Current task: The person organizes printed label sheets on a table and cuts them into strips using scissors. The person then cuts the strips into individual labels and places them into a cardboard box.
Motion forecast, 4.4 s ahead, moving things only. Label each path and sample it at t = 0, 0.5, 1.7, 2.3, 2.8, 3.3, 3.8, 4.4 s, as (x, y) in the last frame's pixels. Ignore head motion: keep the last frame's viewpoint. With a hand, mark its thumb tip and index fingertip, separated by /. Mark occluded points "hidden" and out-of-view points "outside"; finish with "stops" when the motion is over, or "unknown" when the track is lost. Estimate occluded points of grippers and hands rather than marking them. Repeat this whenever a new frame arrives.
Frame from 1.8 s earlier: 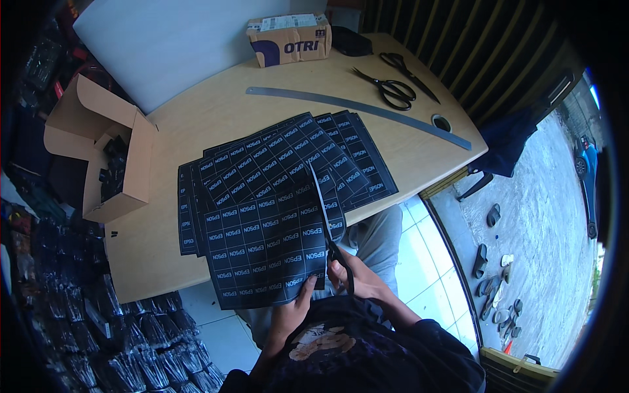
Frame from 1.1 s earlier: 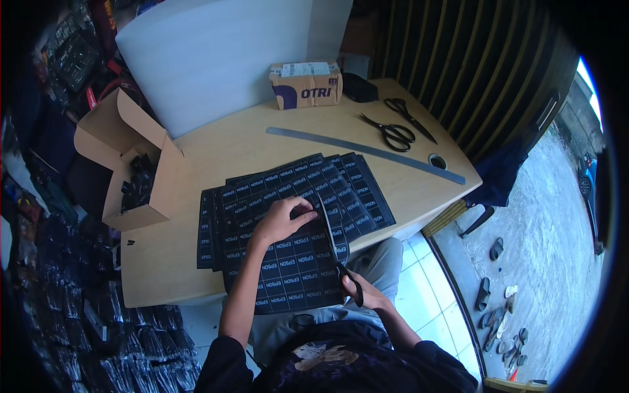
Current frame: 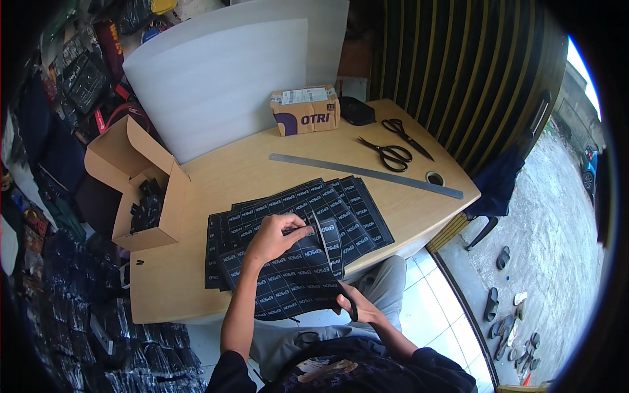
large black-handled scissors: (331, 273) (330, 271) (328, 268) (326, 282) (326, 285) (323, 285) (324, 284) (353, 274)
black EPSON label sheet: (283, 273) (282, 271) (281, 270) (283, 274) (283, 268) (279, 269) (279, 266) (270, 241)
left hand: (310, 231)/(305, 229) (307, 228)/(303, 227) (307, 229)/(302, 217) (303, 252)/(312, 228) (301, 254)/(315, 234) (300, 253)/(316, 233) (297, 249)/(314, 228) (275, 194)/(284, 172)
right hand: (337, 297)/(328, 294) (334, 296)/(329, 297) (330, 294)/(335, 301) (329, 305)/(337, 307) (326, 310)/(334, 310) (322, 309)/(328, 312) (324, 310)/(331, 313) (348, 306)/(355, 309)

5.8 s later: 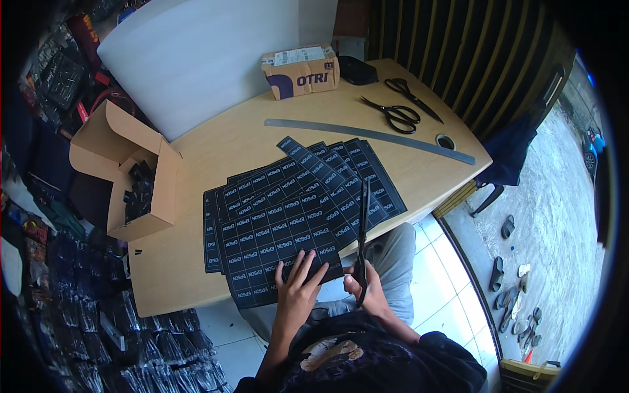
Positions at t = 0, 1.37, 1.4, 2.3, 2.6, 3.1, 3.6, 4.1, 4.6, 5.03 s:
large black-handled scissors: (362, 246) (396, 287) (396, 291) (345, 308) (337, 301) stops
left hand: (317, 286)/(326, 266) (320, 285)/(325, 282) (320, 285)/(324, 281) (313, 283)/(307, 273) (312, 280)/(309, 273) (314, 281)/(312, 274) (314, 283)/(312, 278) stops
right hand: (343, 278)/(350, 273) (403, 328)/(403, 321) (406, 330)/(405, 328) (361, 342)/(360, 334) (351, 337)/(349, 328) stops

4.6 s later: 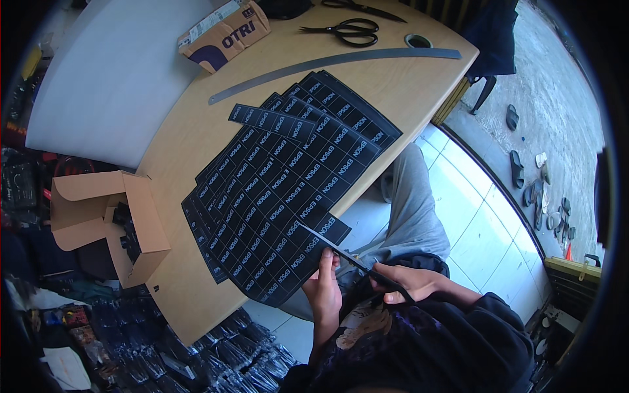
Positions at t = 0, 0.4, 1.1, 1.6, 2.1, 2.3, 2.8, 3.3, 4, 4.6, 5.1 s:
large black-handled scissors: (357, 264) (356, 265) (364, 267) (371, 274) (384, 255) (374, 262) (355, 253) (353, 246) stops
black EPSON label sheet: (277, 243) (277, 244) (282, 245) (277, 245) (249, 226) (263, 231) (271, 234) (266, 232) stops
left hand: (326, 251)/(322, 247) (326, 254)/(321, 249) (333, 256)/(330, 250) (319, 259)/(310, 247) (278, 234)/(276, 229) (307, 237)/(296, 225) (325, 236)/(320, 230) (327, 232)/(325, 228) (327, 233)/(325, 229) (321, 235)/(323, 232) (315, 233)/(323, 230)
right hand: (387, 301)/(378, 284) (384, 301)/(378, 286) (393, 306)/(384, 290) (399, 314)/(398, 298) (424, 299)/(412, 287) (405, 304)/(398, 290) (379, 293)/(374, 276) (382, 287)/(374, 272) (382, 279)/(377, 274) stops

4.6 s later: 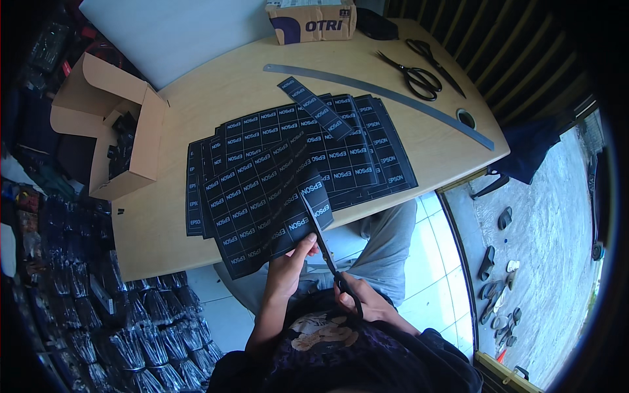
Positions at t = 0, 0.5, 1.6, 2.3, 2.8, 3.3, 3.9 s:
large black-handled scissors: (328, 259) (331, 257) (327, 254) (325, 251) (324, 251) (324, 249) (326, 241)
left hand: (310, 236)/(312, 234) (306, 232)/(312, 233) (307, 236)/(310, 236) (306, 235)/(310, 237) (308, 234)/(314, 239) (308, 233)/(313, 239) (313, 247)/(315, 249)
right hand: (343, 297)/(340, 292) (345, 299)/(337, 290) (343, 294)/(332, 287) (336, 287)/(329, 286) (330, 285)/(329, 286) (327, 279)/(327, 288) (334, 274)/(320, 273)

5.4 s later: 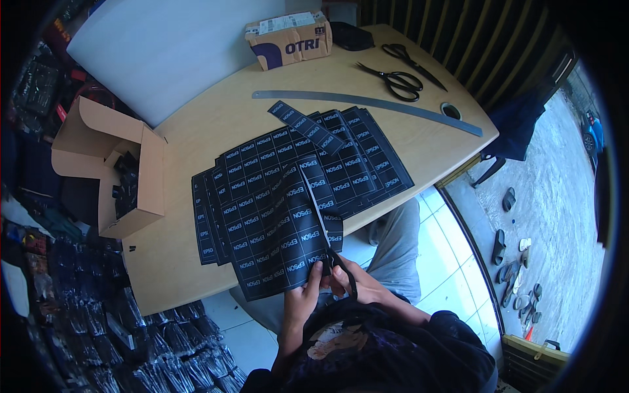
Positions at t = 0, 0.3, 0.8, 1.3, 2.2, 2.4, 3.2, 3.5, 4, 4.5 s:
large black-handled scissors: (326, 239) (326, 237) (326, 237) (325, 237) (326, 225) (329, 219) (309, 192) (293, 177) (292, 165) (294, 155)
black EPSON label sheet: (276, 232) (275, 233) (275, 232) (275, 234) (268, 247) (271, 239) (271, 216) (258, 207) (254, 195) (256, 193)
left hand: (317, 264)/(318, 261) (319, 264)/(320, 262) (320, 264)/(321, 262) (319, 265)/(320, 259) (308, 294)/(315, 284) (300, 312)/(320, 315) (266, 155)/(267, 157) (256, 141)/(259, 143) (254, 132)/(257, 132) (253, 127)/(254, 129)
right hand: (335, 269)/(322, 269) (335, 266)/(325, 270) (334, 262)/(328, 275) (332, 261)/(328, 273) (337, 243)/(340, 257) (342, 235)/(350, 253) (326, 214)/(331, 226) (316, 202)/(317, 214) (303, 187)/(310, 200) (300, 170)/(309, 187)

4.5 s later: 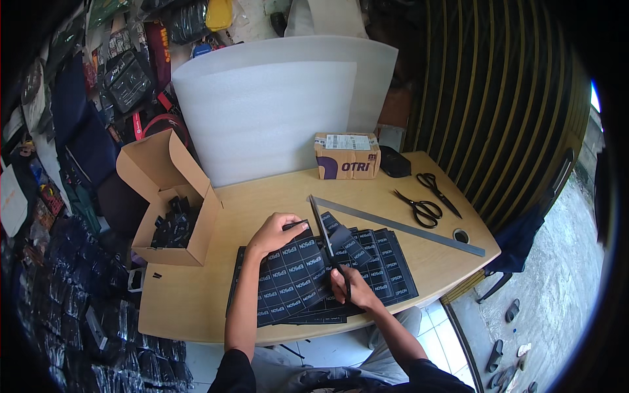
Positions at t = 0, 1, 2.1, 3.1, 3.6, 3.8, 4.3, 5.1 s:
large black-handled scissors: (331, 256) (441, 291) (400, 273) (392, 265) (391, 302) (387, 320) (369, 339) (366, 344)
black EPSON label sheet: (291, 277) (244, 283) stops
black EPSON label strip: (339, 244) (319, 265) (361, 296) (358, 309) (311, 302) (301, 299) (307, 324) (312, 332)
left hand: (305, 226)/(304, 228) (293, 292)/(260, 276) (363, 293)/(368, 289) (364, 316)/(366, 296) (318, 310)/(313, 285) (304, 312)/(301, 285) (302, 339)/(310, 310) (312, 346)/(319, 317)
right hand: (334, 269)/(335, 283) (437, 311)/(421, 315) (384, 307)/(390, 298) (372, 310)/(382, 298) (398, 345)/(397, 322) (409, 354)/(402, 334) (401, 365)/(390, 352) (401, 369)/(390, 357)

